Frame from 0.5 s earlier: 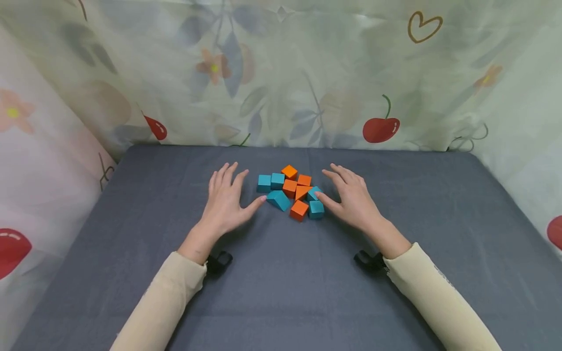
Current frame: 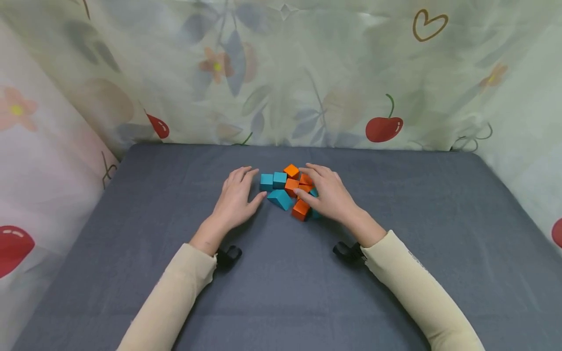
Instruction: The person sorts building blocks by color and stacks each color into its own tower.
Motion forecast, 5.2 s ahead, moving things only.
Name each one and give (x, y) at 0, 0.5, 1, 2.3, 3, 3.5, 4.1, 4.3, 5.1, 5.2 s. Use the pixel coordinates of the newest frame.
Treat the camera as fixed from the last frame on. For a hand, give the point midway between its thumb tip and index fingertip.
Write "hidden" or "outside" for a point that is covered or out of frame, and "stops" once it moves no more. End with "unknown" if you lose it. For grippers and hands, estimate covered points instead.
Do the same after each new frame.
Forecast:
teal cube: (266, 182) (266, 182) (266, 182) (265, 183) (258, 185) (249, 192) (234, 203) (231, 206) stops
left hand: (262, 181) (263, 179) (264, 178) (263, 180) (257, 186) (248, 192) (232, 202) (230, 206) stops
right hand: (297, 181) (279, 179) (272, 179) (270, 182) (264, 185) (254, 190) (239, 201) (236, 204) stops

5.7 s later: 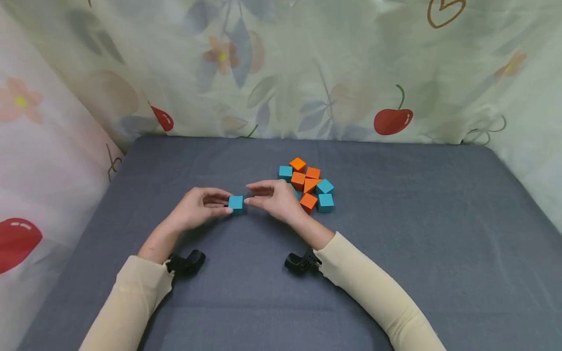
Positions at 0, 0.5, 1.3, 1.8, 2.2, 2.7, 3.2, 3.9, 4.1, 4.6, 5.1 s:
teal cube: (285, 173) (285, 173) (285, 173) (282, 176) (278, 178) (274, 176) (259, 193) (251, 204) stops
right hand: (248, 193) (265, 179) (280, 172) (281, 174) (278, 175) (273, 174) (259, 190) (249, 202) (248, 203) (249, 202) (270, 194)

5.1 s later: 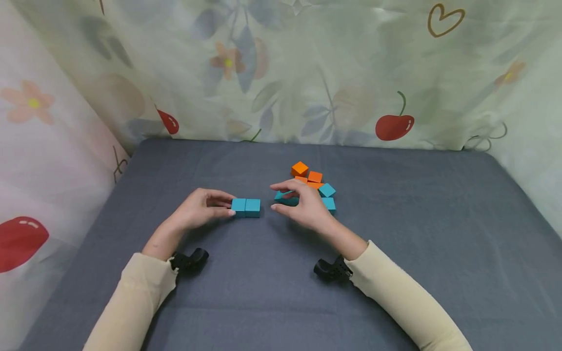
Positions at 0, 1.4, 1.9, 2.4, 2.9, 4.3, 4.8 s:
teal cube: (329, 205) (329, 205) (328, 204) (328, 206) (330, 197) (274, 191) (256, 194)
right hand: (272, 197) (322, 199) (325, 203) (327, 204) (329, 196) (275, 190) (256, 193)

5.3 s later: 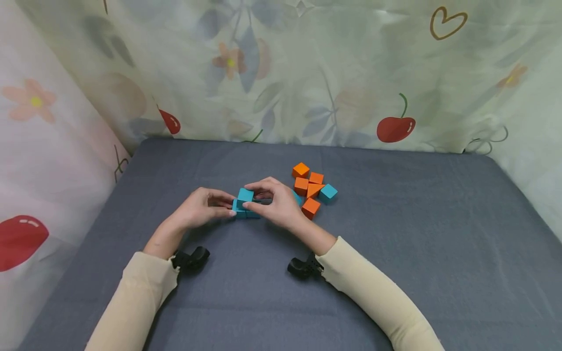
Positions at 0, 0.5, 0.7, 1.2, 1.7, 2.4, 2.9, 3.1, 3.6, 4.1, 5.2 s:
right hand: (246, 196) (241, 197) (240, 197) (241, 197) (256, 193) (286, 186) (302, 186) (306, 185) (315, 185) (325, 189) (328, 195)

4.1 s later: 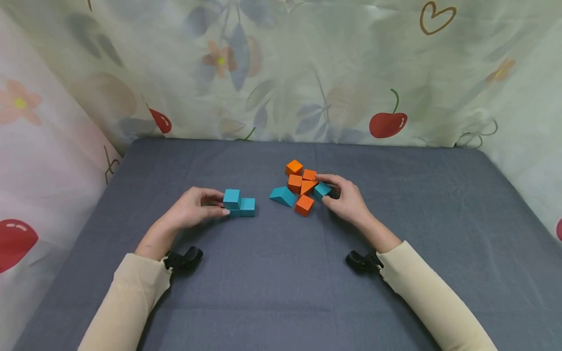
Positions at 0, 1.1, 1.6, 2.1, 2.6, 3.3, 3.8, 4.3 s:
teal cube: (322, 191) (322, 193) (321, 188) (305, 184) (287, 186) (267, 193) (256, 198) (250, 199)
right hand: (318, 186) (321, 192) (320, 186) (305, 183) (287, 185) (268, 192) (257, 196) (251, 196)

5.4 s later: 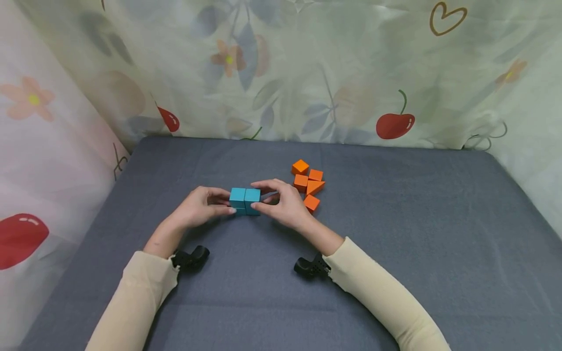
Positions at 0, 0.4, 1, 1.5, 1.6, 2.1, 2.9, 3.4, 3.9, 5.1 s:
teal triangular block: (286, 195) (286, 195) (286, 195) (286, 195) (286, 195) (288, 194) (282, 188) (276, 181) (263, 182) (242, 191)
right hand: (254, 195) (265, 194) (279, 193) (284, 190) (285, 190) (287, 192) (283, 186) (277, 179) (265, 179) (246, 189)

